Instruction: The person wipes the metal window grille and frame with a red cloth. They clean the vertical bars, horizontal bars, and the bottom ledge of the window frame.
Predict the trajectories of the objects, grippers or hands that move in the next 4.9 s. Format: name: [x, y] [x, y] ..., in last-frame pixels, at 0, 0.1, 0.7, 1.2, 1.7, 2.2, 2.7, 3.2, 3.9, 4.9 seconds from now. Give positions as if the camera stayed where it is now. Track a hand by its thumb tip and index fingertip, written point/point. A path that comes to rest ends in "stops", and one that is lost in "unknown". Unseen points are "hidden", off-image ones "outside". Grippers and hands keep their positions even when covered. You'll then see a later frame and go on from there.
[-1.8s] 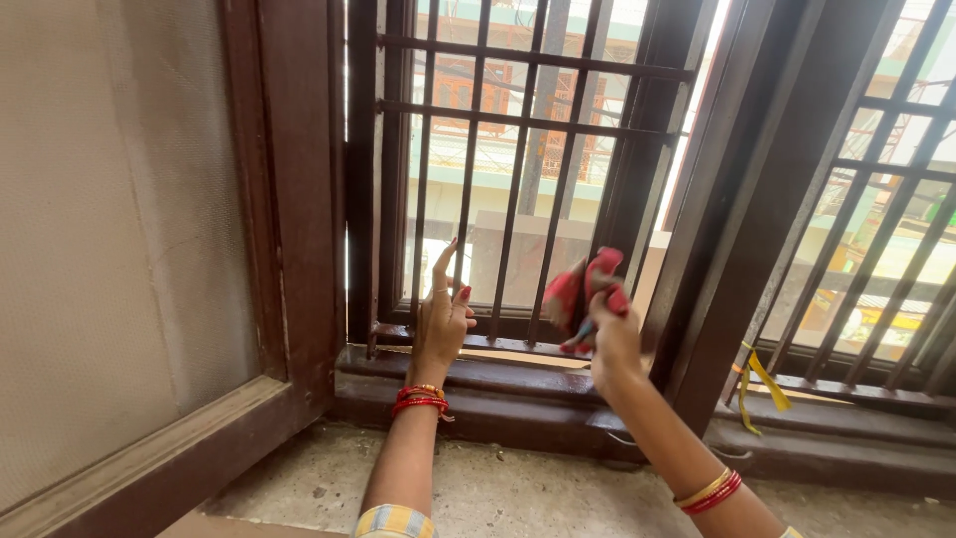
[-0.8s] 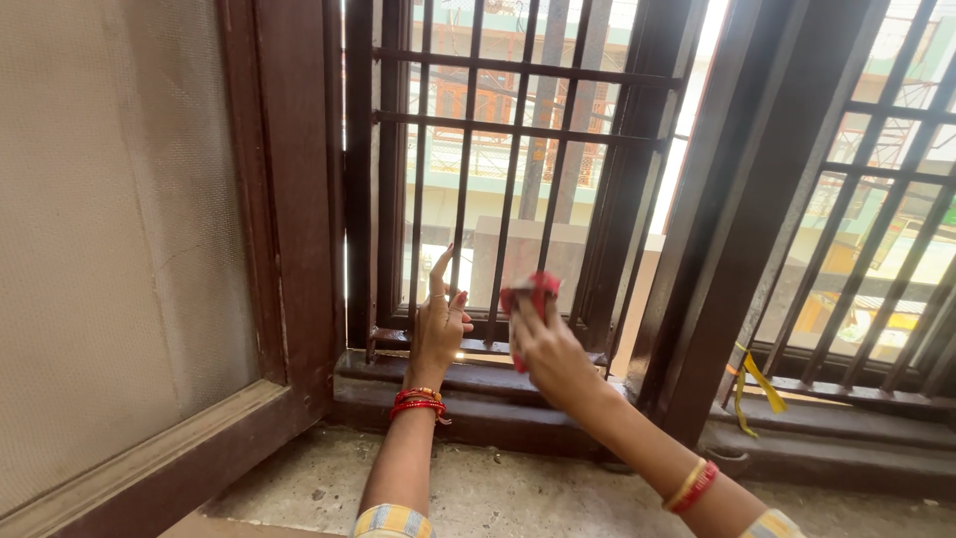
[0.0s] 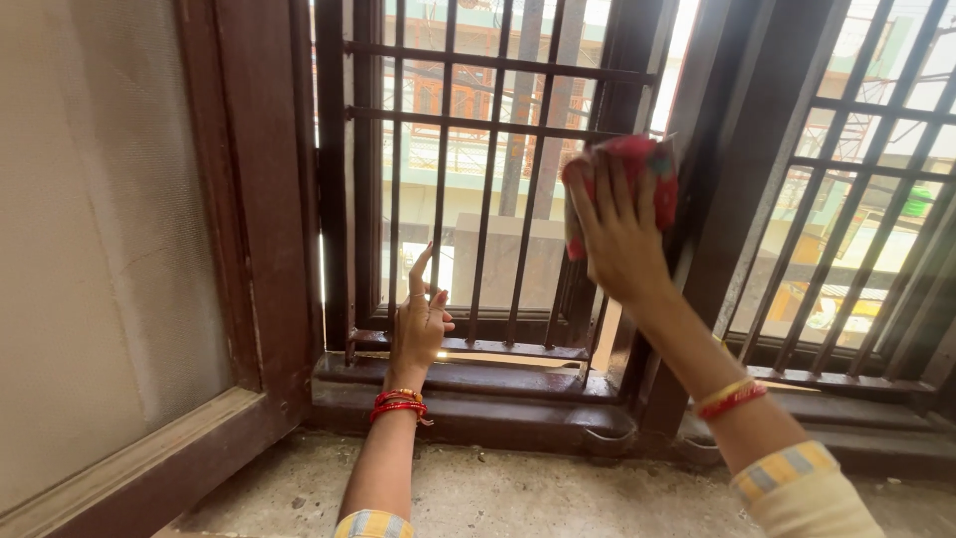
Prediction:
red patterned cloth: [623, 187] [614, 213] [586, 330] [620, 237] [504, 214] [463, 313] [511, 150] [432, 226] [429, 318] [338, 301]
left hand: [445, 287]/[425, 248] [444, 287]/[425, 248] [442, 287]/[421, 247] [443, 286]/[423, 247] [439, 289]/[418, 247] [432, 283]/[419, 247] [433, 287]/[428, 256] [424, 294]/[417, 256] [374, 329]/[383, 312] [339, 291]/[312, 255]
right hand: [588, 238]/[573, 169] [586, 257]/[578, 199] [558, 357]/[554, 352] [657, 219]/[653, 211] [475, 249]/[447, 200] [468, 341]/[443, 322] [478, 184]/[491, 120] [423, 274]/[392, 238] [438, 361]/[397, 339] [438, 367]/[443, 330]

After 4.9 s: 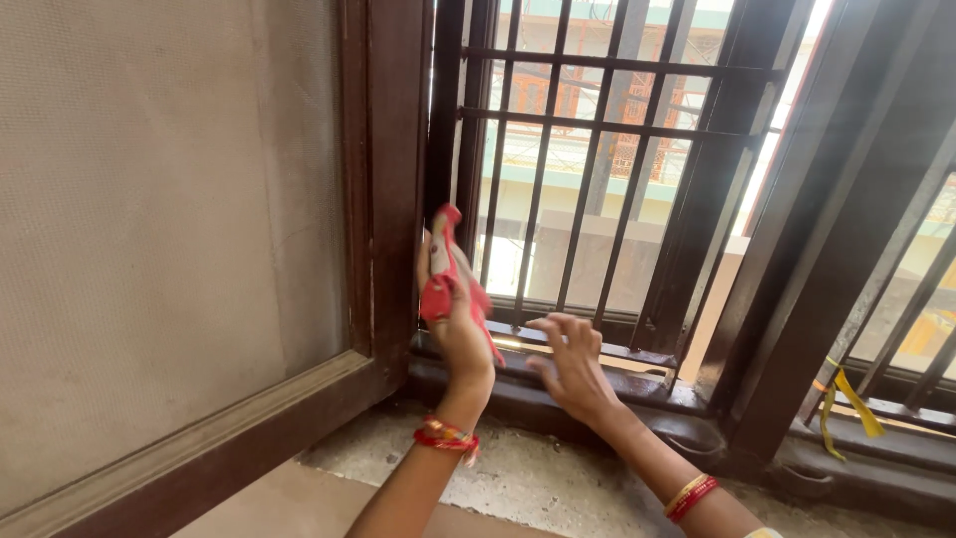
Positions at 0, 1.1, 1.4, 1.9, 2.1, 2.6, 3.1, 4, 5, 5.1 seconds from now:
red patterned cloth: [451, 284] [448, 258] [452, 307] [474, 222] [460, 124] [505, 130] [512, 152] [502, 287] [498, 137] [533, 159]
left hand: [453, 275]/[432, 243] [484, 282]/[462, 250] [475, 322]/[473, 317] [440, 197]/[445, 183] [497, 170]/[479, 128] [521, 161]/[495, 116] [515, 137]/[514, 126] [500, 273]/[498, 262] [513, 194]/[502, 140] [535, 196]/[547, 142]
right hand: [530, 354]/[537, 321] [529, 357]/[531, 337] [530, 359]/[532, 340] stops

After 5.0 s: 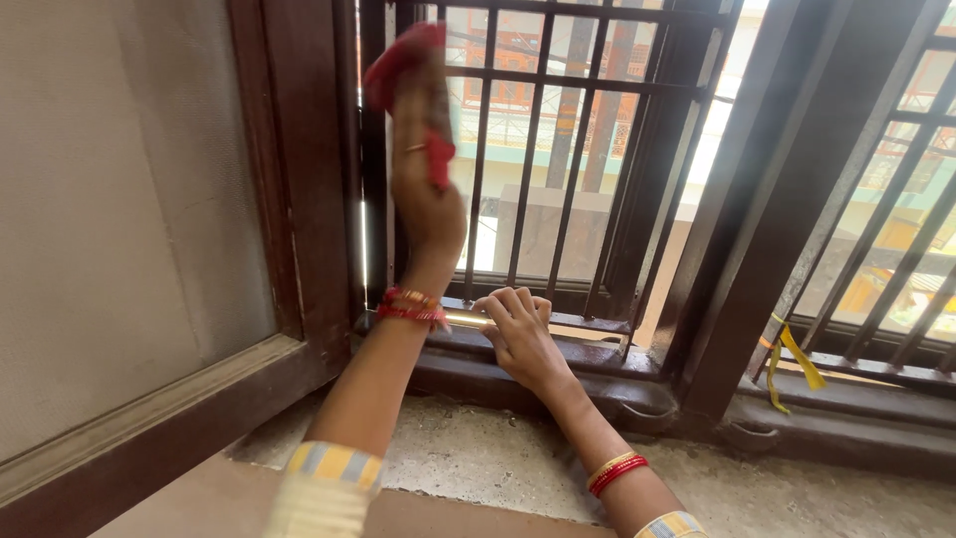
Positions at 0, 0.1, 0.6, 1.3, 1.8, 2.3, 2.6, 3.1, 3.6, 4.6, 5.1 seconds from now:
red patterned cloth: [414, 93] [456, 118] [432, 263] [432, 309] [464, 351] [461, 365] [470, 368] [488, 364] [520, 357] [559, 366] [489, 352]
left hand: [436, 157]/[419, 96] [463, 160]/[469, 98] [444, 277]/[457, 247] [428, 335]/[454, 308] [477, 375]/[495, 355] [422, 320]/[440, 318] [426, 307]/[438, 286] [420, 307]/[428, 286] [429, 302]/[432, 287] [435, 300]/[434, 290] [437, 303]/[436, 288]
right hand: [481, 328]/[475, 310] [482, 327]/[476, 310] [480, 327]/[475, 311] [486, 321]/[483, 309] [489, 318]/[489, 306] [471, 332]/[477, 332] [464, 344]/[464, 336] [475, 374]/[464, 340] [499, 364]/[495, 343] [555, 375]/[538, 345] [479, 376]/[459, 339]

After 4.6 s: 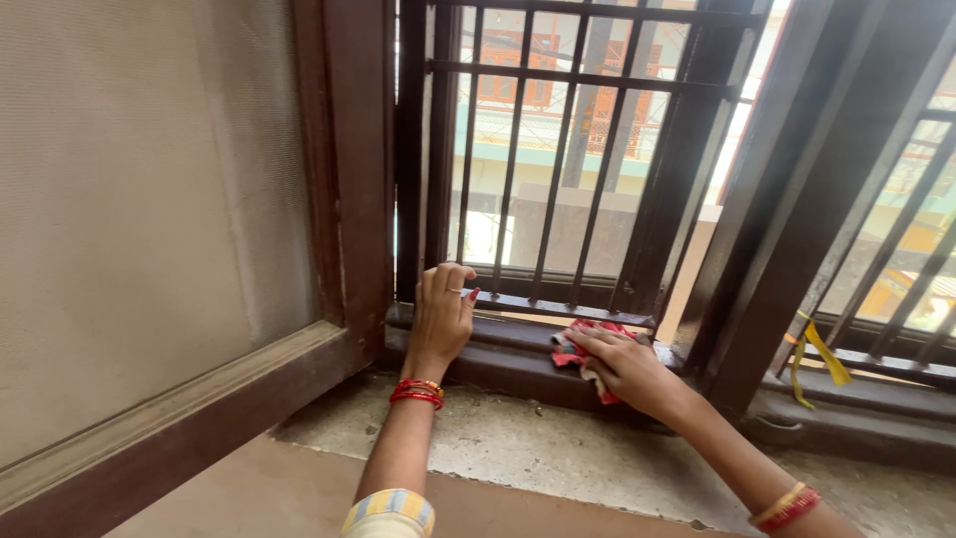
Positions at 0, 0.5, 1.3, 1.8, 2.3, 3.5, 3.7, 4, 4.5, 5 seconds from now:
red patterned cloth: [595, 353] [526, 339] [570, 344] [621, 274] [596, 132] [660, 88] [613, 126] [635, 143] [592, 138] [584, 173]
left hand: [473, 288]/[473, 278] [476, 290]/[475, 276] [476, 293]/[489, 267] [473, 295]/[496, 264] [466, 295]/[489, 262] [464, 294]/[483, 265] stops
right hand: [590, 362]/[572, 332] [516, 362]/[496, 325] [556, 354]/[536, 329] [623, 299]/[590, 277] [560, 180]/[571, 119] [636, 124]/[681, 77] [589, 158]/[616, 115] [615, 167]/[607, 154] [556, 156]/[601, 116] [583, 170]/[583, 157]

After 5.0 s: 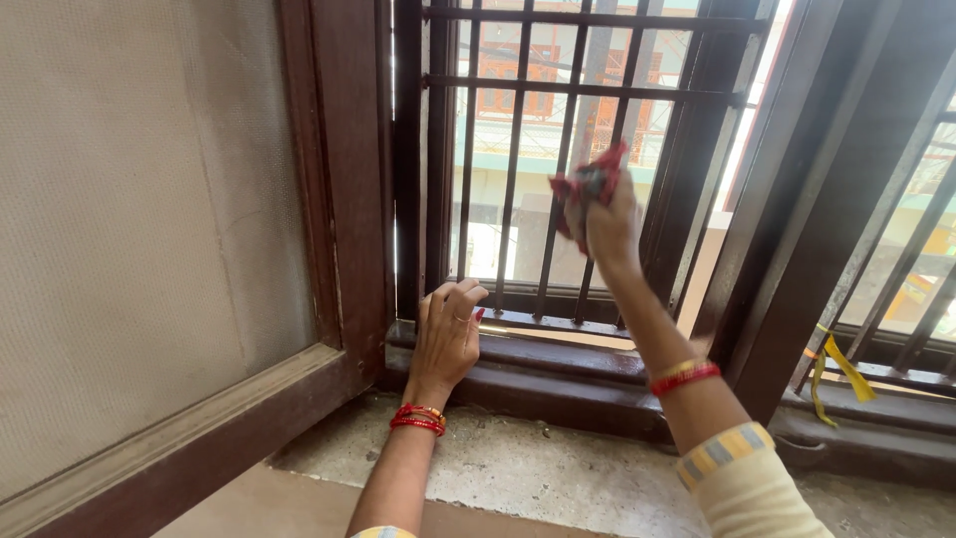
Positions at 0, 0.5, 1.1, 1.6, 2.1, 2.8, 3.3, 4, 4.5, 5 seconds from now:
red patterned cloth: [589, 190] [572, 292] [664, 252] [653, 150] [637, 261] [681, 191] [639, 330] [620, 284] [622, 289] [562, 312]
right hand: [587, 186]/[587, 174] [566, 308]/[582, 286] [688, 251]/[666, 230] [631, 199]/[627, 151] [631, 300]/[615, 273] [660, 224]/[663, 178] [655, 342]/[646, 307] [621, 289]/[601, 263] [631, 297]/[616, 268] [561, 323]/[553, 297]

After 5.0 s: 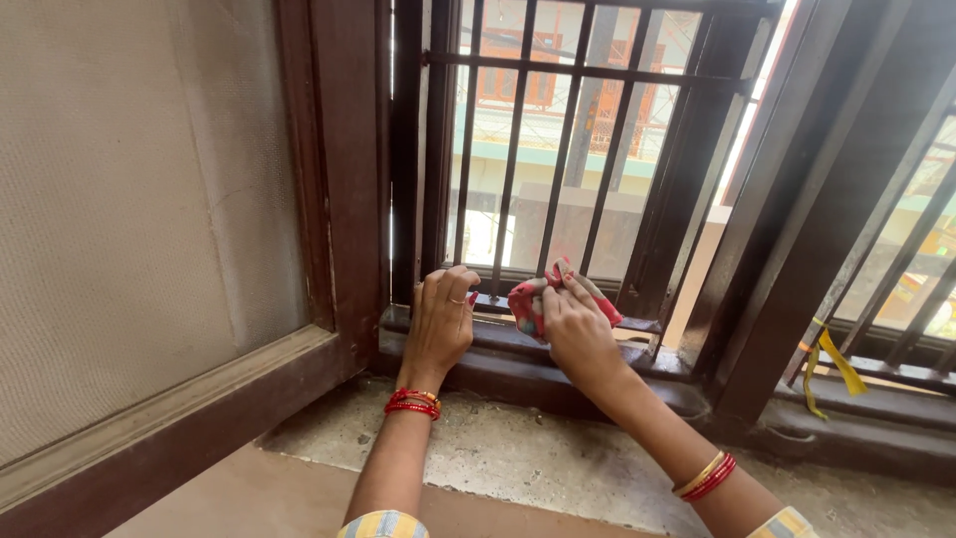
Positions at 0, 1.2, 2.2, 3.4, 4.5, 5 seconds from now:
red patterned cloth: [559, 300] [514, 244] [456, 144] [499, 351] [509, 330] [528, 341]
left hand: [468, 299]/[476, 280] [459, 291]/[462, 273] [450, 288]/[447, 263] [470, 291]/[466, 267] stops
right hand: [557, 312]/[550, 285] [508, 265]/[482, 229] [462, 178]/[434, 141] [515, 369]/[475, 343] [467, 347]/[447, 329] [536, 359]/[513, 331]

